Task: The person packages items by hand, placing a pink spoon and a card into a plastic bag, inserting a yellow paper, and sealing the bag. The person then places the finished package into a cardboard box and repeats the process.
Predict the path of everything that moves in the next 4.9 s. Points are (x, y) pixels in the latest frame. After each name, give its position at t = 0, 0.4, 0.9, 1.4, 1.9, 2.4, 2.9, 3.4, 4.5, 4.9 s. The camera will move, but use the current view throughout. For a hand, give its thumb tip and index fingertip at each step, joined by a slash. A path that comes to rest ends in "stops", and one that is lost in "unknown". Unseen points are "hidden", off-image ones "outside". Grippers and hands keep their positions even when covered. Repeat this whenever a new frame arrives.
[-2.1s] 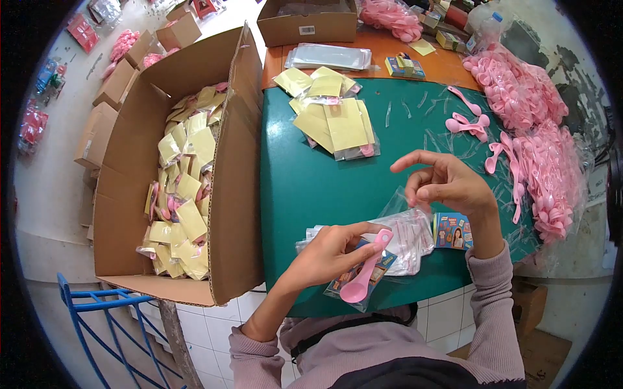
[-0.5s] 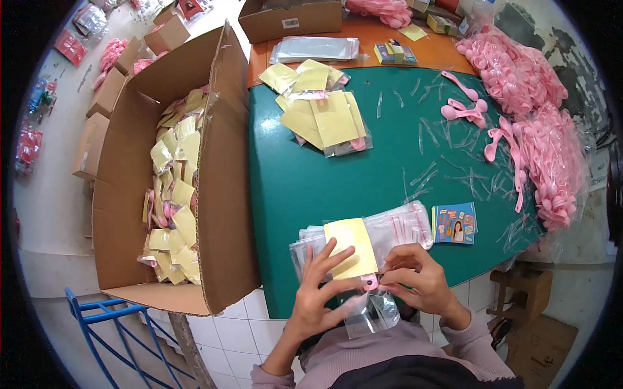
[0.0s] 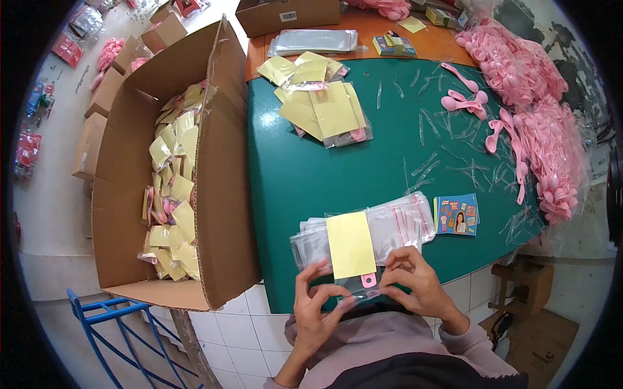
clear packet with pink spoon and yellow-backed card: (351, 249) (350, 251) (355, 245) (317, 106) stops
pink plastic spoon: (461, 104) (461, 104) (461, 104) (463, 106) (496, 107) (484, 145) (440, 196) (423, 208) (361, 257) (354, 247)
clear plastic bag: hidden hidden hidden (379, 232) (382, 230) (360, 244) (371, 255) (379, 250) (355, 268) (351, 238)
blue picture card with yellow back: (457, 215) (457, 215) (457, 215) (457, 215) (457, 215) (457, 215) (457, 215) (457, 215) (457, 215) (481, 205)
left hand: (352, 298)/(344, 293) (345, 292)/(341, 290) (349, 281)/(345, 257) (349, 229)/(347, 202) (378, 222)/(375, 208) (377, 212)/(368, 204) (388, 216)/(384, 198) (390, 216)/(394, 204) (339, 232)/(369, 196) (337, 217)/(362, 195)
right hand: (382, 292)/(382, 285) (377, 280)/(381, 276) (388, 270)/(383, 250) (479, 108)/(477, 101) (511, 96)/(511, 98) (509, 131)/(507, 139) (470, 175)/(467, 180) (442, 191)/(442, 191) (482, 202)/(490, 184) (492, 204)/(496, 191)

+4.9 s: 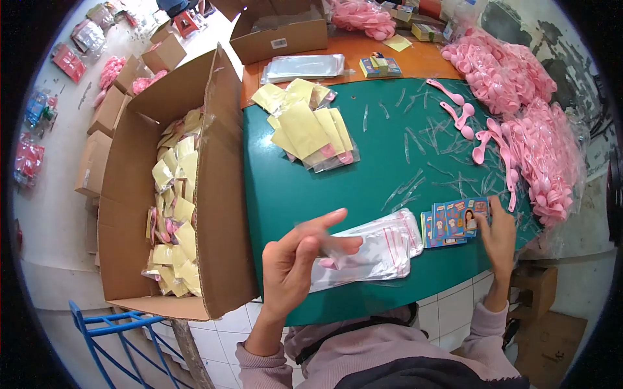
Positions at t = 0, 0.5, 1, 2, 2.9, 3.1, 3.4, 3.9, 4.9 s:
pink plastic spoon: (328, 261) hidden hidden (380, 265) (351, 246) (354, 245) (358, 243) (360, 240) (356, 249)
clear plastic bag: (326, 253) (366, 256) (393, 252) (389, 257) (343, 225) (343, 223) (346, 222) (348, 223) (346, 227)
blue picture card with yellow back: (466, 217) (412, 241) (415, 243) (392, 249) (343, 214) (343, 213) (344, 212) (346, 212) (345, 218)
left hand: (315, 236)/(340, 215) (370, 230)/(375, 229) (388, 243)/(396, 228) (346, 264)/(339, 218) (313, 277)/(305, 259) (335, 277)/(312, 252) (327, 286)/(310, 256) (317, 279)/(304, 255) (326, 279)/(311, 251)
right hand: (479, 215)/(483, 202) (449, 225)/(455, 215) (441, 237)/(441, 229) (412, 251)/(427, 242) (347, 285)/(346, 270) (349, 262)/(343, 244) (356, 238)/(348, 218) (341, 287)/(341, 272) (345, 290)/(347, 277)

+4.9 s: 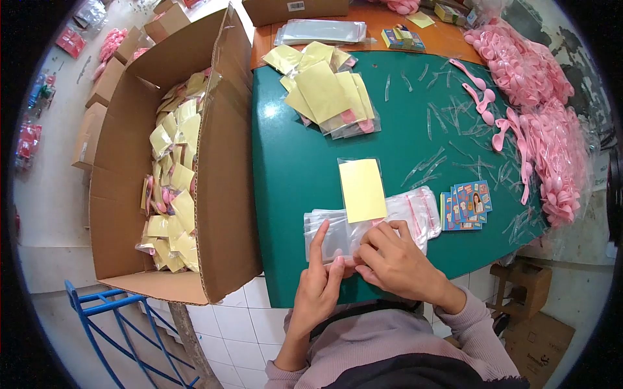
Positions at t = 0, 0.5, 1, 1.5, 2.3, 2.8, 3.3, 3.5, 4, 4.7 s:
pink plastic spoon: (371, 226) (368, 232) (367, 230) (371, 253) (377, 261) (366, 174) (313, 147) stops
clear plastic bag: (363, 201) (357, 207) (355, 210) (358, 228) (362, 230) (346, 128) (293, 128) stops
blue picture card with yellow back: (363, 191) (356, 196) (353, 197) (357, 219) (362, 226) (345, 125) (291, 124) stops
pink plastic spoon: (468, 74) (468, 74) (468, 74) (468, 74) (468, 74) (468, 74) (457, 64) (473, 59) (458, 198) (431, 216)
clear plastic bag: hidden hidden hidden hidden hidden (392, 219) (392, 219) (392, 219) (391, 220) (372, 254)
left hand: (340, 258)/(324, 225) (343, 247)/(326, 218) (343, 255)/(352, 245) (356, 273)/(351, 261) (354, 258)/(344, 249) (351, 191)/(348, 159) (381, 226)/(379, 197) (383, 221)/(384, 202) (375, 221)/(380, 208) (360, 243)/(347, 218)
right hand: (360, 270)/(364, 257) (367, 287)/(369, 277) (527, 135)/(518, 134) (386, 267)/(388, 257) (394, 250)/(396, 245) (417, 185)/(417, 146) (458, 62)/(458, 58) (475, 46)/(474, 44) (484, 181)/(488, 172) (452, 209)/(463, 200)

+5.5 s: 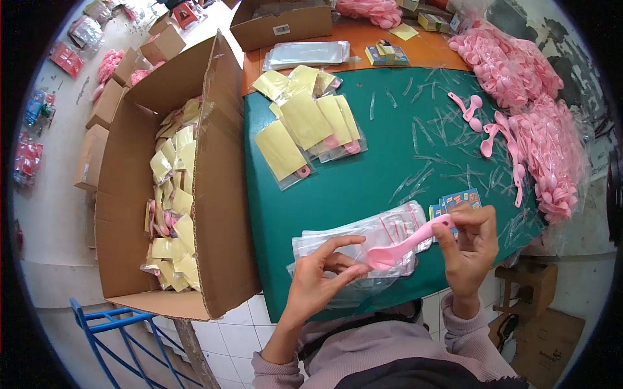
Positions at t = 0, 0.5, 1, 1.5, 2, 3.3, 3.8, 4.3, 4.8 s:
pink plastic spoon: (409, 243) (388, 262) (359, 289) (371, 289) (368, 289) (378, 301) (369, 307) (372, 315) (375, 295)
clear plastic bag: (355, 277) (374, 288) (368, 287) (374, 291) (373, 290) (381, 296) (380, 297) (387, 307) (381, 231)
blue picture card with yellow back: (459, 202) (459, 202) (461, 212) (413, 262) (411, 259) (385, 294) (390, 291) (387, 254) (381, 210)
left hand: (363, 269)/(359, 240) (366, 269)/(377, 260) (356, 261)/(375, 256) (370, 265)/(383, 264) (368, 265)/(376, 267) (386, 298)/(387, 264) (384, 294)/(383, 261) (390, 304)/(366, 243) (335, 293)/(347, 269)
right hand: (436, 227)/(457, 215) (411, 254)/(417, 237) (476, 211)/(483, 201) (444, 251)/(446, 240) (436, 248)/(435, 240) (399, 293)/(392, 287) (404, 281)/(398, 273) (384, 310)/(374, 298) (398, 272)/(396, 250)

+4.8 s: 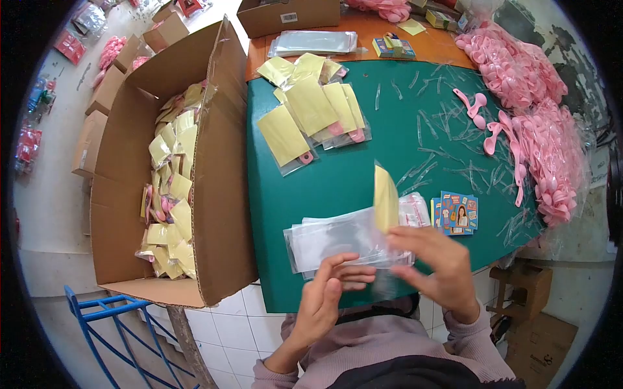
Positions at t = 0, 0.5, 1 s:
pink plastic spoon: (377, 285) (380, 265) (382, 245)
clear plastic bag: (386, 219) (368, 213) (367, 222)
blue picture card with yellow back: (386, 198) (370, 203) (367, 213)
left hand: (337, 282)/(348, 258) (328, 263)/(354, 268) (344, 273)/(361, 277)
right hand: (401, 263)/(400, 239) (351, 277)/(354, 263) (356, 299)/(358, 288)

